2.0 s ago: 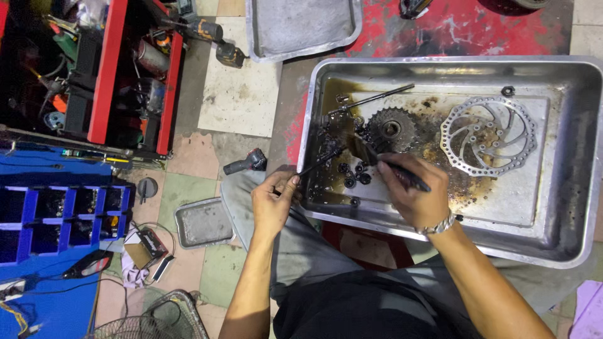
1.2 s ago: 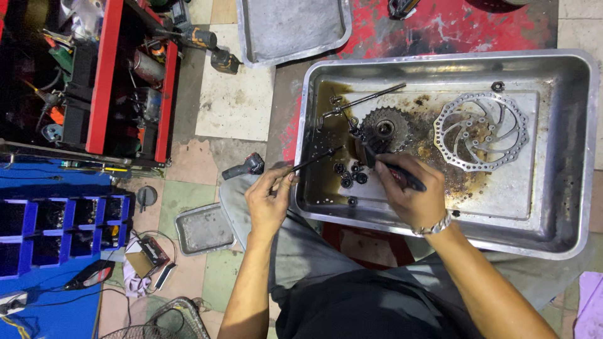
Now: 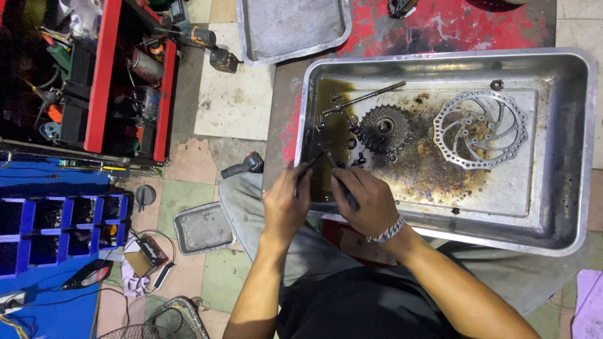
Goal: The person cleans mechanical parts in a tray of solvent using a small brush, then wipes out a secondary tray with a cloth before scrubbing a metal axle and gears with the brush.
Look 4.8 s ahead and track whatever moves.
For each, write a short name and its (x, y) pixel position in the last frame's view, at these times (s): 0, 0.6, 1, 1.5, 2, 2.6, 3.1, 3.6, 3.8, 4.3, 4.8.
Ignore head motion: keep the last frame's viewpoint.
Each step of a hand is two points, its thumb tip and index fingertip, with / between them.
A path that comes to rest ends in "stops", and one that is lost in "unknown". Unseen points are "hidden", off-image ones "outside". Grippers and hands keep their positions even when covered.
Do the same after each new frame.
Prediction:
black-handled paint brush: (342, 181) (342, 166) (343, 170) (341, 166) (348, 152) (352, 164) (350, 181) (346, 173) stops
dark metal axle with cone nut: (309, 165) (304, 167) (302, 161) (301, 158) (294, 156) (309, 157) (309, 152) (347, 157) (366, 150) (415, 138) (404, 150)
left hand: (307, 174)/(303, 167) (304, 163)/(300, 155) (312, 153)/(301, 156) (313, 146)/(297, 161) (298, 157)/(287, 160) (301, 159)/(295, 151) (272, 162)/(276, 156) (316, 164)/(317, 154) (309, 162)/(308, 157) (304, 156)/(305, 155) (293, 149)/(296, 148)
right hand: (334, 183)/(337, 173) (331, 165)/(333, 162) (336, 166)/(338, 162) (334, 161)/(337, 159) (341, 149)/(342, 146) (346, 162)/(348, 161) (369, 196)/(343, 173) (374, 148)/(376, 141) (368, 152)/(371, 146) (425, 135)/(428, 133) (428, 153)/(434, 149)

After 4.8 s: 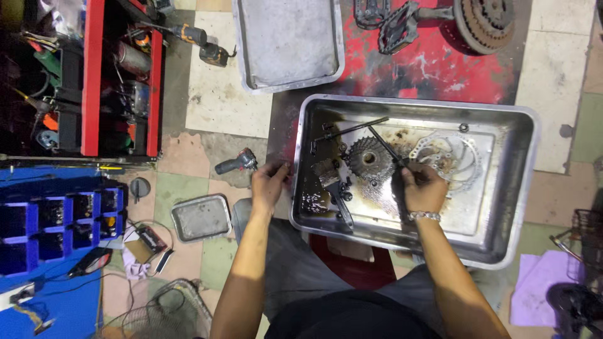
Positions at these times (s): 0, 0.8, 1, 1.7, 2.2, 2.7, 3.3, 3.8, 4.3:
dark metal axle with cone nut: (387, 150) (421, 178) (421, 178) (421, 178) hidden hidden hidden hidden hidden
shallow empty metal tray: (289, 38) (289, 30) (263, 38) outside outside outside outside outside outside
left hand: (286, 165)/(289, 164) (259, 102)/(261, 104) (245, 114)/(247, 115) (162, 15)/(177, 26) outside outside outside outside outside
right hand: (404, 171)/(410, 166) (292, 150)/(300, 144) (241, 99)/(262, 102) outside/(260, 2) outside outside outside outside outside

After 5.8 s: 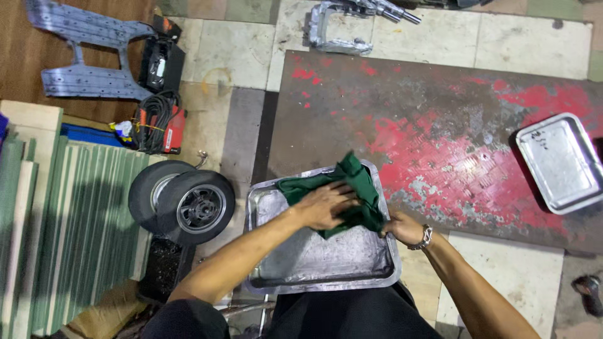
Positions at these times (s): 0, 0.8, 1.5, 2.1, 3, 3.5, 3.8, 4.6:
shallow empty metal tray: (322, 231) (313, 216) (325, 221) (316, 231) (306, 246) (319, 251) (304, 264) (303, 262)
green cloth: (344, 196) (262, 198) (329, 239) (321, 235) (313, 233) (280, 224) (261, 251) (321, 273)
left hand: (342, 225)/(356, 208) (274, 218)/(271, 202) (355, 268)/(364, 257) (347, 266)/(356, 248) (338, 253)/(347, 223) (290, 241)/(283, 229) (277, 263)/(273, 251) (329, 288)/(335, 273)
right hand: (380, 227)/(372, 225) (366, 225)/(359, 206) (380, 215)/(376, 214) (365, 220)/(371, 236) (361, 255)/(358, 251) (369, 259)/(368, 252) (351, 266)/(351, 246) (348, 267)/(346, 253)

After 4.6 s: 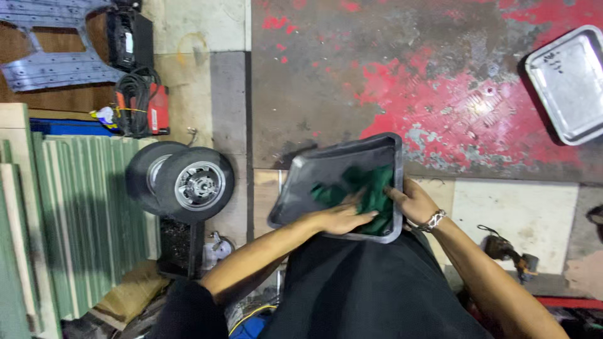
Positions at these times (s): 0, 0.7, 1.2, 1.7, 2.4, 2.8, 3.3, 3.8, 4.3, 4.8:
shallow empty metal tray: (339, 186) (409, 168) (455, 131) (520, 182) outside outside outside stops
green cloth: (363, 195) (338, 158) (329, 180) (314, 148) (344, 133) stops
left hand: (365, 217)/(369, 204) (331, 158)/(325, 159) (318, 159)/(312, 156) (312, 129)/(282, 118) (558, 249)/(551, 242) outside/(602, 223) outside outside outside outside
right hand: (388, 193)/(385, 180) (418, 182)/(440, 155) (441, 156)/(439, 140) (479, 205)/(475, 203) (580, 306)/(562, 304) outside outside outside outside outside

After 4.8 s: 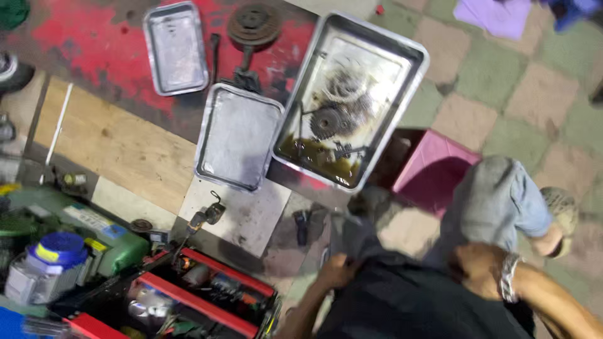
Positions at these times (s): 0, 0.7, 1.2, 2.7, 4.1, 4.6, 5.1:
black-handled paint brush: (351, 151) (357, 149) (347, 146) (343, 158) (339, 150) (326, 140) (336, 154)
dark metal axle with cone nut: (316, 110) (300, 115) (300, 158) (335, 178) (336, 178) (333, 179) (334, 185)
left hand: (359, 261)/(349, 267) (327, 104)/(323, 98) (301, 164)/(293, 166) (338, 178)/(334, 181) (340, 178)/(334, 180) (332, 185)/(332, 187) (325, 190)/(336, 189)
right hand: (469, 282)/(463, 267) (361, 157)/(356, 143) (351, 150)/(348, 135) (343, 163)/(334, 164) (337, 155)/(328, 156) (321, 147)/(317, 146) (333, 161)/(326, 161)

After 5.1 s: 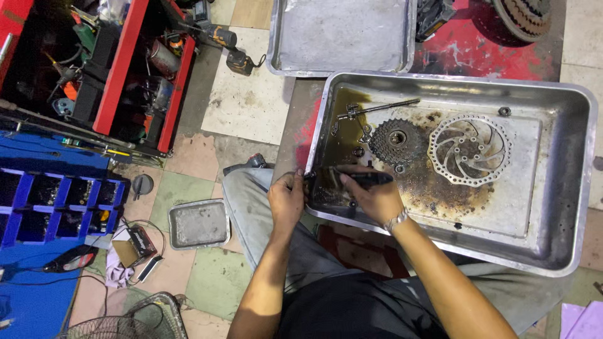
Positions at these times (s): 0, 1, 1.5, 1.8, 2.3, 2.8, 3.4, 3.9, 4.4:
black-handled paint brush: (358, 177) (349, 206) (354, 208) (390, 206) (391, 200) (397, 211) (408, 217) (380, 202) (386, 182)
dark metal axle with cone nut: (309, 179) (334, 175) (343, 173) (347, 157) (335, 158) (326, 62) (324, 32) stops
long metal axle with nuts: (379, 108) (379, 108) (379, 108) (379, 108) (379, 108) (379, 108) (382, 112) (339, 149) (328, 182)
left hand: (300, 171)/(303, 186) (309, 169)/(308, 183) (313, 169)/(318, 190) (312, 174)/(318, 189) (308, 172)/(314, 192) (308, 74)/(307, 90) (337, 117)/(335, 118) (307, 188)/(303, 188) (307, 212)/(304, 209)
right hand: (342, 177)/(342, 168) (339, 201)/(340, 185) (346, 207)/(349, 192) (376, 199)/(379, 185) (376, 191)/(378, 177) (385, 203)/(389, 190) (398, 211)/(402, 197) (367, 197)/(368, 185) (377, 177)/(381, 166)

